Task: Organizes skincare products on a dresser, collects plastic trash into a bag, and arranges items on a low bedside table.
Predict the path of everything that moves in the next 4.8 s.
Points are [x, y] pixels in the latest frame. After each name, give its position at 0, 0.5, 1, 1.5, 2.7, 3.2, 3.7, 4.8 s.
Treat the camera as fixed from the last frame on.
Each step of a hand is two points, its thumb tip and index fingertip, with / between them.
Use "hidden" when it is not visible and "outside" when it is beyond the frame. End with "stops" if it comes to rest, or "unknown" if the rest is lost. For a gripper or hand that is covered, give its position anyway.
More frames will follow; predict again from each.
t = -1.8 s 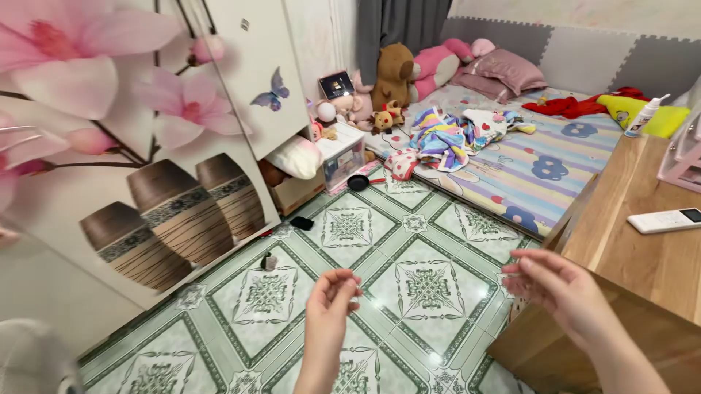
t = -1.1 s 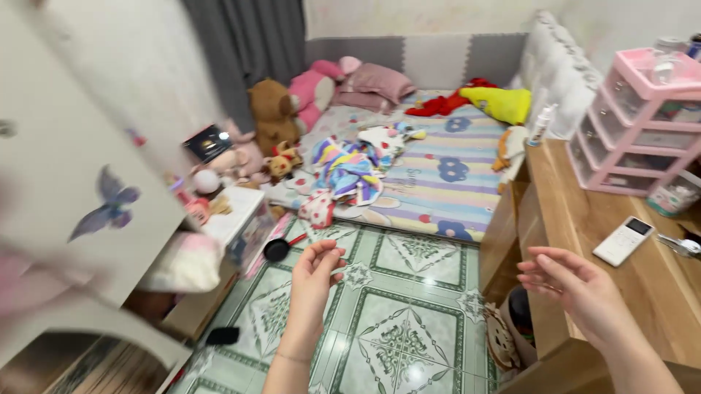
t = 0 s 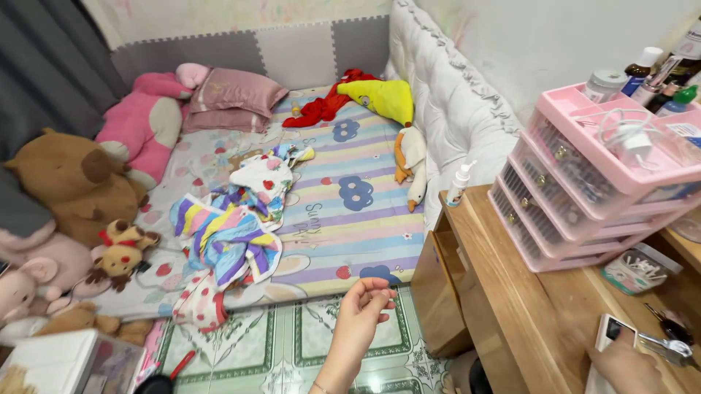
white remote control: [608, 352] [500, 194] [446, 57] [501, 66] [643, 170] [634, 98] [634, 98] hidden
left hand: [385, 292]/[387, 287] [389, 191]/[392, 188] [453, 97]/[457, 98] [498, 101]/[499, 96] [623, 199]/[635, 203] [607, 137]/[626, 136] [607, 81]/[619, 91] [496, 168]/[505, 159]
right hand: [583, 345]/[630, 331] [497, 215]/[543, 177] [449, 114]/[478, 68] [498, 86]/[521, 63] [560, 108]/[604, 105] [537, 120]/[554, 124] outside [629, 251]/[635, 270]

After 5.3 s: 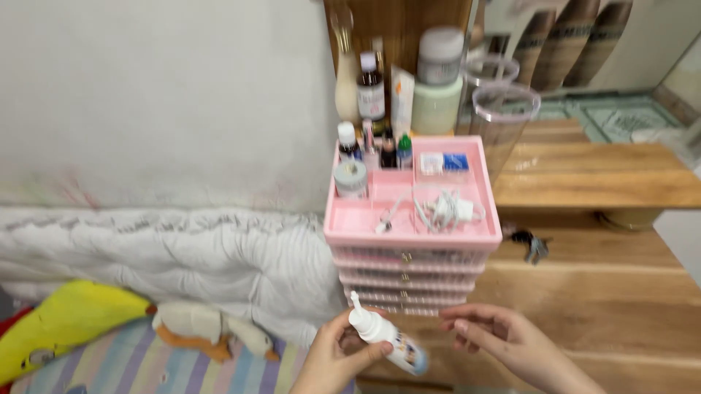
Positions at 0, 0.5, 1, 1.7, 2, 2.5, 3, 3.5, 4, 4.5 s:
small white pump bottle: [387, 338] [427, 162] [417, 7] [402, 46] [402, 63] [402, 61] [396, 58] stops
left hand: [386, 344]/[379, 316] [419, 153]/[403, 106] [363, 87]/[325, 68] [388, 120]/[329, 89] [387, 119]/[331, 89] [349, 93]/[334, 91] [343, 113]/[344, 114] [383, 96]/[357, 57] [368, 128]/[346, 102] [357, 116]/[353, 102]
right hand: [462, 326]/[446, 314] [431, 165]/[403, 132] [426, 10]/outside [404, 47]/[423, 28] [396, 61]/[409, 41] [397, 58]/[413, 39] [404, 47]/[416, 23] [394, 82]/[401, 65] [397, 77]/[399, 73] [410, 81]/[410, 78]

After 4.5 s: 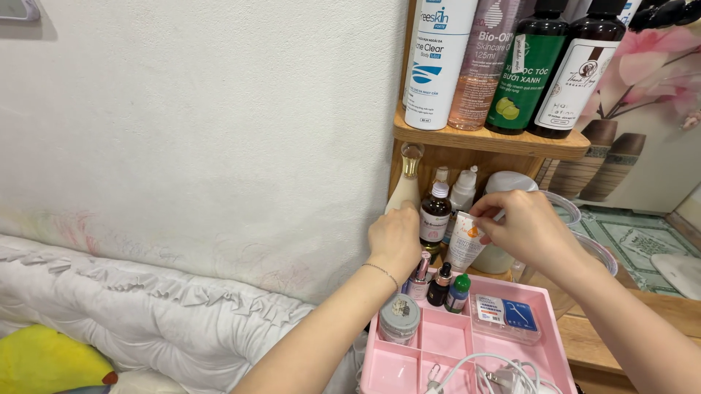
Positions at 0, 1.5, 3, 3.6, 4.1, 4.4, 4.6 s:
left hand: [407, 234]/[405, 219] [469, 221]/[478, 204] unknown
right hand: [478, 221]/[477, 215] [495, 254]/[539, 176] outside outside outside [654, 366]/[657, 363] [629, 326]/[626, 316]

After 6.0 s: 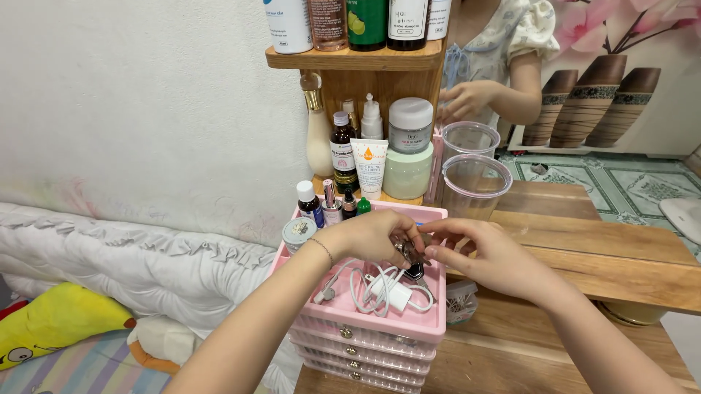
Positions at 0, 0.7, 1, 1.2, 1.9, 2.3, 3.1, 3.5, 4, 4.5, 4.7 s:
bunch of keys with brown charm: [410, 256] [402, 271] stops
clear cotton swab box: [461, 301] [461, 301] [461, 301] [461, 301] [467, 324] [471, 331] outside outside outside [352, 385] [350, 381]
clear pink organizer drawer: [356, 377] [356, 377] [356, 377] [356, 377] [356, 377] [356, 377] [352, 379] outside outside outside outside
left hand: [405, 271]/[419, 253] [401, 254]/[394, 241] [438, 265]/[437, 254] [521, 346]/[517, 333] [479, 374]/[448, 329] [487, 386]/[459, 337] [356, 383]/[350, 384] outside outside stops
right hand: [429, 250]/[419, 230] [428, 276]/[424, 267] [482, 262]/[482, 265] [478, 318]/[469, 303] [475, 343]/[469, 305] [482, 365]/[467, 309] outside outside outside/[381, 377] outside/[386, 379] outside/[384, 391]

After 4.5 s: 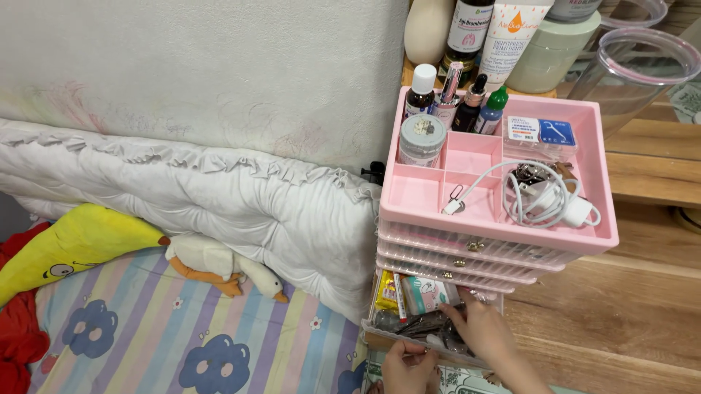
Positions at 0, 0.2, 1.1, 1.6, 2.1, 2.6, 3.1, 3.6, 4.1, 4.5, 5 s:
clear pink organizer drawer: [429, 315] [432, 312] [432, 285] [431, 287] [431, 287] hidden hidden hidden hidden hidden hidden
left hand: [433, 352]/[423, 353] [433, 351]/[422, 352] [448, 299]/[429, 291] [423, 300]/[419, 285] [269, 346]/[264, 325] outside outside unknown
right hand: [443, 307]/[459, 287] [438, 305]/[460, 297] [550, 297]/[547, 290] [521, 315]/[515, 306] [409, 320]/[400, 312] [294, 355]/[291, 351] outside outside outside unknown

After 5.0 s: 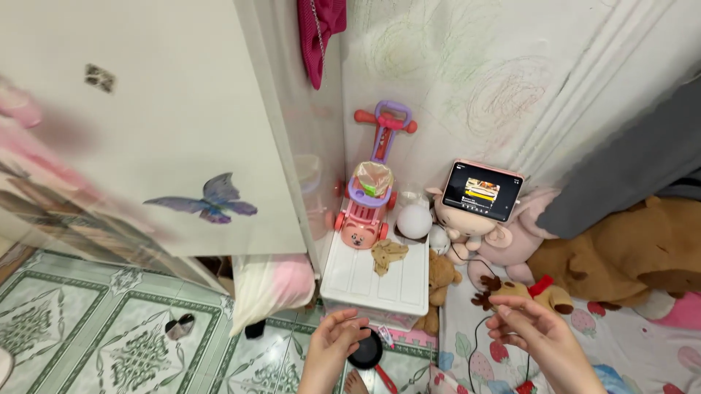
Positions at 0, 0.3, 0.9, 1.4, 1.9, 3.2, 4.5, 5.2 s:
clear plastic container: [411, 201] [411, 201] [411, 201] [411, 201] [412, 197] [395, 252] [362, 239] [362, 239]
left hand: [354, 325]/[355, 313] [372, 274]/[374, 268] [368, 290]/[366, 291] [361, 244]/[353, 259] [358, 231]/[348, 249] [381, 288]/[383, 281] [359, 283]/[358, 278] [357, 292]/[355, 288]
right hand: [511, 307]/[497, 301] [494, 272]/[485, 270] [412, 236]/[408, 237] [418, 203]/[419, 201] [415, 198]/[417, 202] [419, 265]/[416, 260] [402, 255]/[401, 251] [381, 258]/[386, 259]

